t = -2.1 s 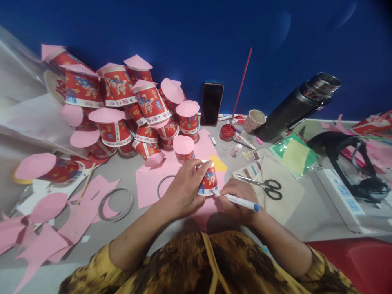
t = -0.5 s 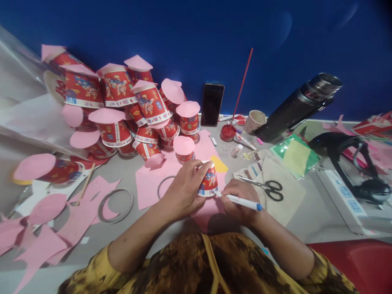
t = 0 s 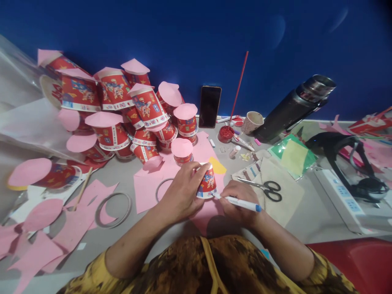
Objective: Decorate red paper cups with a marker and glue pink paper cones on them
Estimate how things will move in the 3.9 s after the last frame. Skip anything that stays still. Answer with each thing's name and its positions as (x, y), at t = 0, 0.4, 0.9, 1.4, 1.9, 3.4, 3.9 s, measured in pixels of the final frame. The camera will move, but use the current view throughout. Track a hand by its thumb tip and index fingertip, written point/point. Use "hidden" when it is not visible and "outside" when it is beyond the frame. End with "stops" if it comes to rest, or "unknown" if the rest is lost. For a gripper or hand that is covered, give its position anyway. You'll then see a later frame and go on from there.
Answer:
white marker with blue end: (241, 203) (243, 202) (250, 198) (249, 194) (254, 211) (239, 208) (244, 186)
right hand: (220, 194)/(221, 199) (221, 194)/(221, 198) (228, 188)/(225, 191) (233, 180)/(230, 176) (229, 200)/(226, 205) (222, 202)/(220, 206) (231, 178)/(227, 176)

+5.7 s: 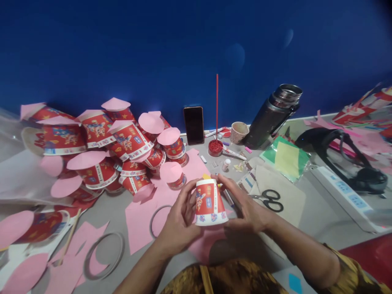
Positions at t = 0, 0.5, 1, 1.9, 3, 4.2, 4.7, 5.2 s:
red paper cup with white base: (209, 202) (210, 197) (212, 206) (211, 203) (202, 191) (202, 194) (202, 194) (210, 189)
left hand: (207, 224)/(199, 183) (207, 220)/(193, 178) (215, 227)/(202, 185) (204, 221)/(199, 180) (198, 205)/(185, 177) (160, 220)/(154, 206) (171, 230)/(161, 203) (185, 226)/(176, 213)
right hand: (224, 224)/(217, 177) (221, 205)/(215, 182) (218, 225)/(217, 180) (217, 218)/(215, 182) (234, 183)/(230, 179) (227, 191)/(223, 191) (216, 202)/(214, 178) (211, 192)/(211, 177)

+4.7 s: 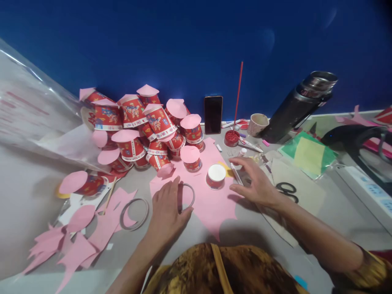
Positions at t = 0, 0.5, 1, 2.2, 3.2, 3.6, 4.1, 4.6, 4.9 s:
red paper cup with white base: (216, 176) (224, 171) (252, 169) (192, 185) (184, 183) stops
white marker with blue end: (236, 175) (236, 175) (236, 175) (236, 175) (236, 175) (236, 175) (245, 175) (265, 176) (267, 180)
thin grey tape ring: (183, 197) hidden hidden (166, 203) (166, 203) (166, 203) (167, 202) (198, 199) (219, 198)
pink paper sheet with scalloped edge: (211, 206) (211, 206) (216, 193) (224, 223) (220, 209) (224, 210) stops
left hand: (186, 204)/(179, 180) (198, 202)/(191, 191) (199, 191)/(195, 193) (202, 221)/(205, 214) (209, 226)/(213, 211) (213, 219)/(213, 211) (174, 211)/(173, 212) unknown
right hand: (229, 184)/(229, 162) (226, 173)/(227, 160) (263, 169)/(263, 158) (184, 194)/(182, 179) (232, 217)/(226, 208) (242, 190)/(244, 181) (251, 187)/(249, 181) (277, 190)/(270, 184) (279, 192)/(273, 187)

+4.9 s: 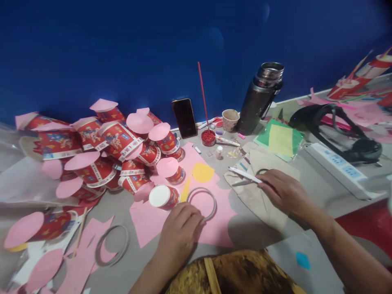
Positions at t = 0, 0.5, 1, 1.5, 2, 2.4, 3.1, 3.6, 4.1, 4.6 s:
white marker with blue end: (245, 175) (239, 169) (233, 168) (236, 166) stops
thin grey tape ring: (202, 204) (203, 197) (203, 195) (202, 197) (202, 198) (200, 199) (200, 197) (203, 197) (215, 199) (215, 201)
left hand: (202, 218)/(205, 221) (204, 210)/(206, 211) (204, 208)/(207, 209) (202, 208)/(206, 212) (201, 212)/(203, 216) (195, 214)/(198, 212) (194, 211)/(198, 210) (196, 213)/(201, 212) (204, 213)/(209, 214) (187, 233)/(190, 229)
right hand: (259, 183)/(254, 179) (256, 168)/(251, 170) (237, 170)/(238, 169) (223, 202)/(227, 210) (224, 208)/(222, 214) (218, 203)/(222, 210) (218, 218)/(226, 221) (241, 189)/(245, 196) (239, 206)/(242, 212) (232, 212)/(230, 214)

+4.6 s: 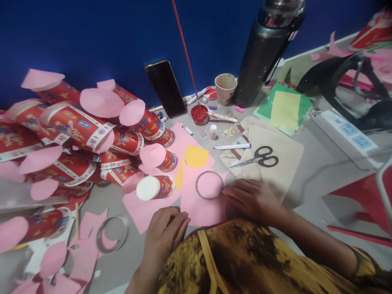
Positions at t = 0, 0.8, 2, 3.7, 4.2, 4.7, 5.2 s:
thin grey tape ring: (209, 185) (208, 184) (203, 183) stops
white pen with red markings: (224, 117) (224, 117) (224, 117) (224, 117) (224, 117) (221, 112) (218, 170)
left hand: (184, 217)/(186, 214) (193, 207)/(195, 196) (190, 204)/(193, 196) (198, 208)/(200, 197) unknown
right hand: (228, 196)/(226, 197) (219, 192)/(224, 199) (215, 187)/(214, 194) (214, 188)/(217, 194) (239, 131)/(238, 129) (230, 115)/(230, 116) (226, 172)/(223, 171)

